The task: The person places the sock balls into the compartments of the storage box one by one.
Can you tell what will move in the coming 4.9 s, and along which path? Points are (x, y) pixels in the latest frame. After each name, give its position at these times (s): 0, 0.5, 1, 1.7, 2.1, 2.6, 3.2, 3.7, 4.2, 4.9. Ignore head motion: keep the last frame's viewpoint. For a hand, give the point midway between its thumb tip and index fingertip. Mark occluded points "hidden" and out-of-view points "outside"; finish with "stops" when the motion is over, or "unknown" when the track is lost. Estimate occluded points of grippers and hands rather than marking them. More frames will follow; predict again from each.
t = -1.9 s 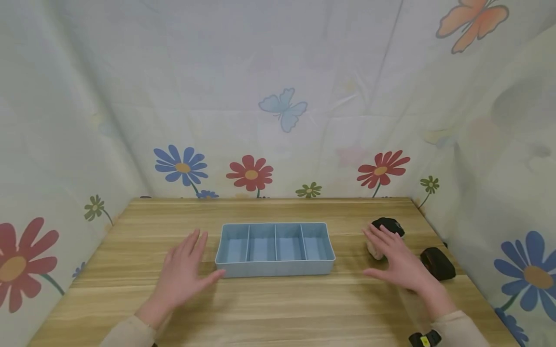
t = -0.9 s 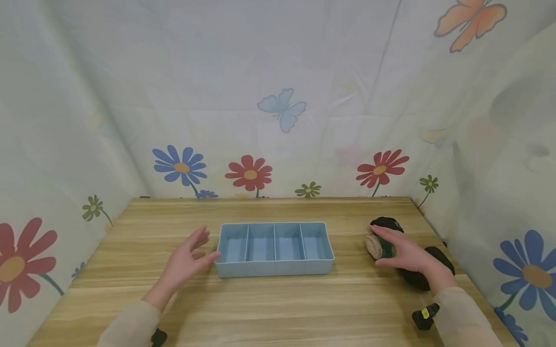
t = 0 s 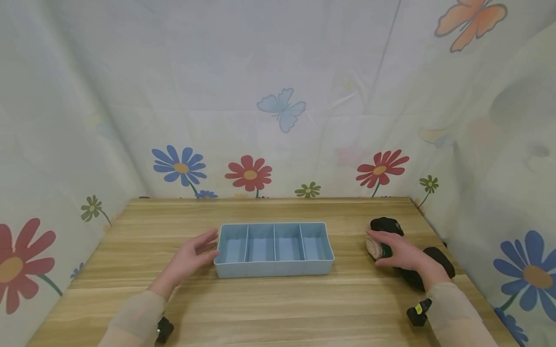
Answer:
green and beige sock ball: (379, 248) (378, 249) (376, 251) (366, 253) (359, 249) (351, 240) (341, 235) (329, 236) (320, 241) (317, 244)
right hand: (364, 245) (363, 246) (360, 249) (350, 250) (343, 246) (336, 237) (327, 233) (315, 235) (306, 238) (302, 239)

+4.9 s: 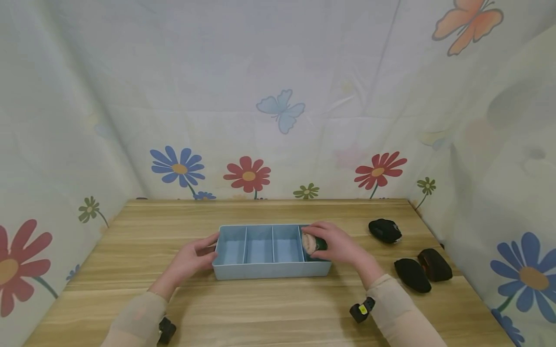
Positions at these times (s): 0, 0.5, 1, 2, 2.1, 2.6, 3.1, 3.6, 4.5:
right hand: (301, 240) (300, 240) (308, 240) (338, 244) (342, 245) (365, 246) (383, 247) (395, 252) (396, 269)

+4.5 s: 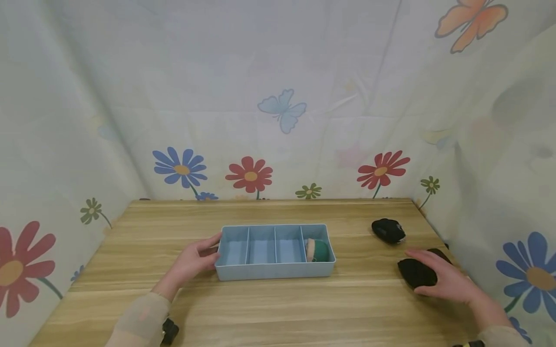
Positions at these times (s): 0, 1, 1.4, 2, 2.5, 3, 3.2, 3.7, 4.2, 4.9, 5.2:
plain black sock ball: (417, 276) (416, 274) (415, 274) (412, 274) (409, 271) (403, 268) (401, 267) (390, 261) (381, 255) (368, 244) (362, 240)
right hand: (400, 269) (399, 271) (398, 272) (394, 271) (391, 269) (384, 265) (382, 263) (373, 258) (365, 251) (353, 242) (347, 238)

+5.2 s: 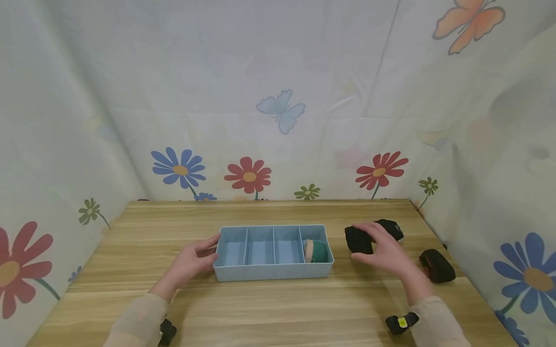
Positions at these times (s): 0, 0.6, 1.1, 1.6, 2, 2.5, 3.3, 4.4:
plain black sock ball: (360, 240) (344, 236) (329, 235) (313, 238) (303, 239) (293, 240) (289, 240) (287, 250)
right hand: (345, 239) (330, 235) (315, 235) (300, 237) (290, 238) (281, 240) (276, 238) (281, 237)

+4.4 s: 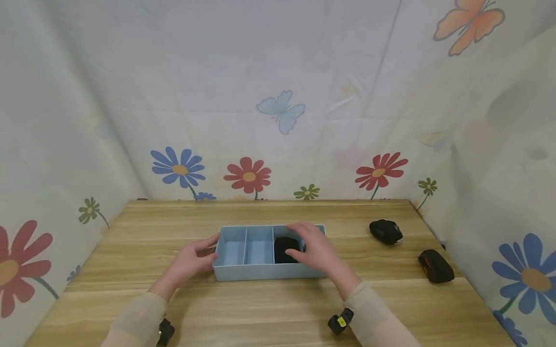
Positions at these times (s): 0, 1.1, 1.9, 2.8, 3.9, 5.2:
right hand: (281, 237) (308, 244) (337, 244) (372, 249) (404, 250) (413, 259)

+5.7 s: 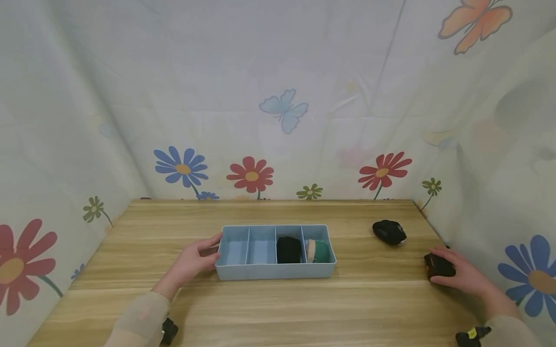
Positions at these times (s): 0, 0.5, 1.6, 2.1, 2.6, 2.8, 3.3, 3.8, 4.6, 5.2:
black and orange sock ball: (440, 267) (438, 267) (436, 268) (428, 268) (418, 264) (412, 261) (395, 257) (379, 251) (359, 239) (345, 230)
right hand: (421, 262) (420, 263) (416, 263) (408, 264) (399, 260) (392, 258) (377, 253) (362, 249) (343, 236) (330, 228)

